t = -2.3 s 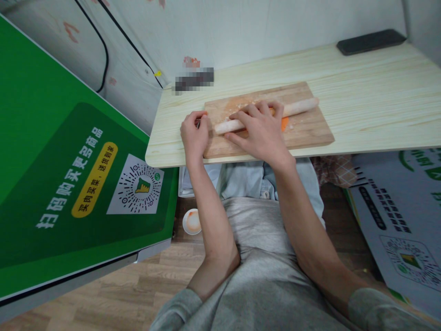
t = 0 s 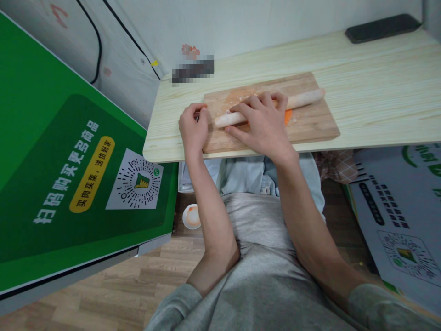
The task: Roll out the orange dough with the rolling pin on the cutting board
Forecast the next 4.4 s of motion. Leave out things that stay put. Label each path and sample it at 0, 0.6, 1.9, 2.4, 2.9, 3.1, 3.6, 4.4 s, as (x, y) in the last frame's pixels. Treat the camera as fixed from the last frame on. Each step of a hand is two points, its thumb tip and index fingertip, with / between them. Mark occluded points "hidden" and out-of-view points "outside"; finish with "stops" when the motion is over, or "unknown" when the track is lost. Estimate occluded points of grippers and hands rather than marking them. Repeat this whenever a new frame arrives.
left hand: (201, 108)/(206, 108) (204, 107)/(207, 107) (209, 103)/(208, 103) (207, 104)/(208, 106) (204, 107)/(208, 107) stops

